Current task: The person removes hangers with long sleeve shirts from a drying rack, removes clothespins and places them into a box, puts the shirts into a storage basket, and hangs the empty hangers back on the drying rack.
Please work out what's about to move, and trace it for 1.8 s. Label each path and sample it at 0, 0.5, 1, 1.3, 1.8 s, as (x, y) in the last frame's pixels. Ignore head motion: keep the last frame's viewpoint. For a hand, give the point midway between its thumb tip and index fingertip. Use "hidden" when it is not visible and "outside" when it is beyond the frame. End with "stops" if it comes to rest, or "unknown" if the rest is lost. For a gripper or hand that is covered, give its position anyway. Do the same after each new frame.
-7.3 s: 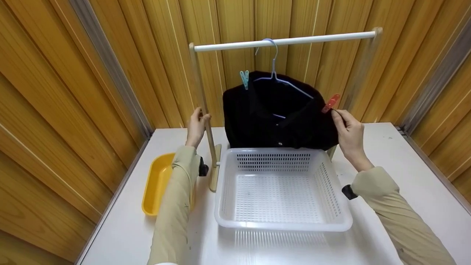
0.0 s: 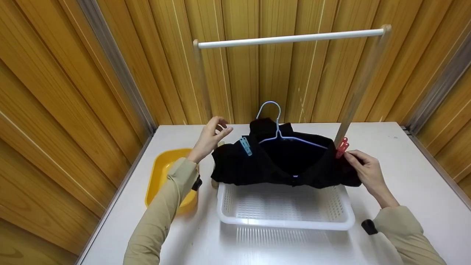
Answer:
left hand: (234, 128) (245, 137) (248, 141) stops

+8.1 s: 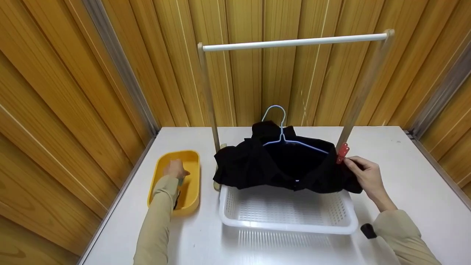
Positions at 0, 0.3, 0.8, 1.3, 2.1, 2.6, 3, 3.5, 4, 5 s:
left hand: (190, 175) (190, 180) (191, 184) (189, 187) (195, 177) (201, 171) (207, 165) (216, 157) (226, 150) (250, 126)

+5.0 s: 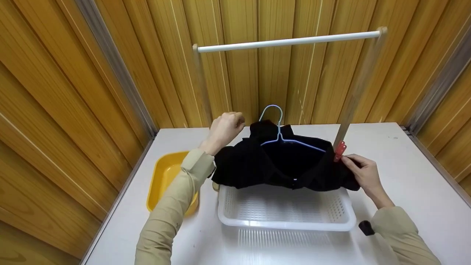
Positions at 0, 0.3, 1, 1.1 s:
left hand: (247, 126) (261, 125) (287, 132) (290, 132)

